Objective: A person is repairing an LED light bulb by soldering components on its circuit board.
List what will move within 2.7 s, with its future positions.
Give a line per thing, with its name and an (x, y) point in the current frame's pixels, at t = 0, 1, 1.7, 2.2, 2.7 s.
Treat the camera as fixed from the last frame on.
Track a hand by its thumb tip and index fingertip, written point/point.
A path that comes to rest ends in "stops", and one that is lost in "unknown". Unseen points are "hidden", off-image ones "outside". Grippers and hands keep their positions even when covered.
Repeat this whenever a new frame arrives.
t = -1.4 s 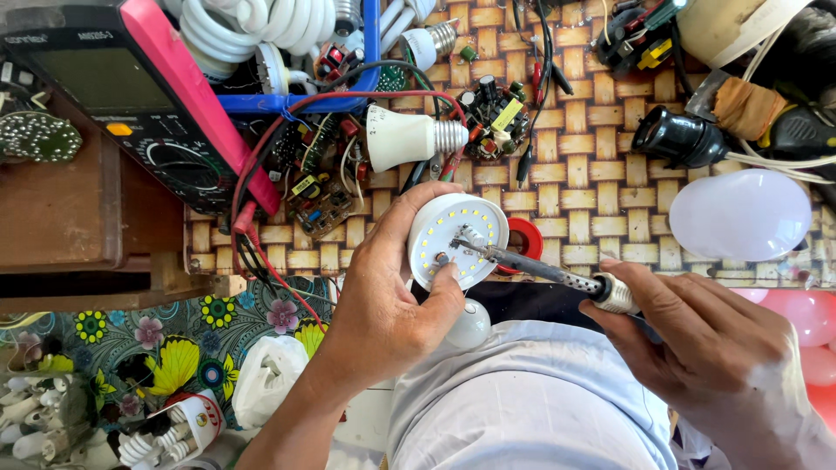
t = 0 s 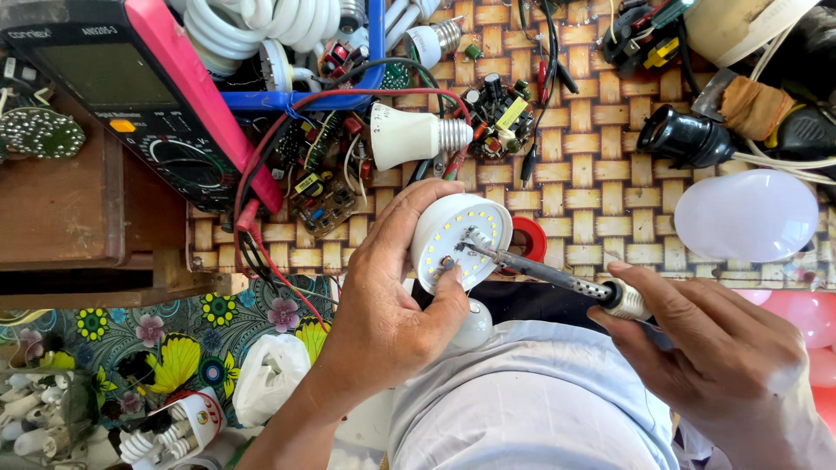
open white LED bulb with exposed circuit board: (462, 243) (456, 242) (451, 239) (452, 241) (444, 244)
soldering iron: (604, 292) (599, 293) (594, 301) (590, 299) (583, 301)
left hand: (448, 279)/(458, 190) (446, 279)/(446, 192) (448, 269)/(442, 193) (446, 271)/(442, 194) (441, 275)/(433, 197)
right hand: (599, 310)/(622, 268) (591, 310)/(619, 276) (588, 316)/(610, 277) (584, 312)/(607, 276) (581, 308)/(602, 280)

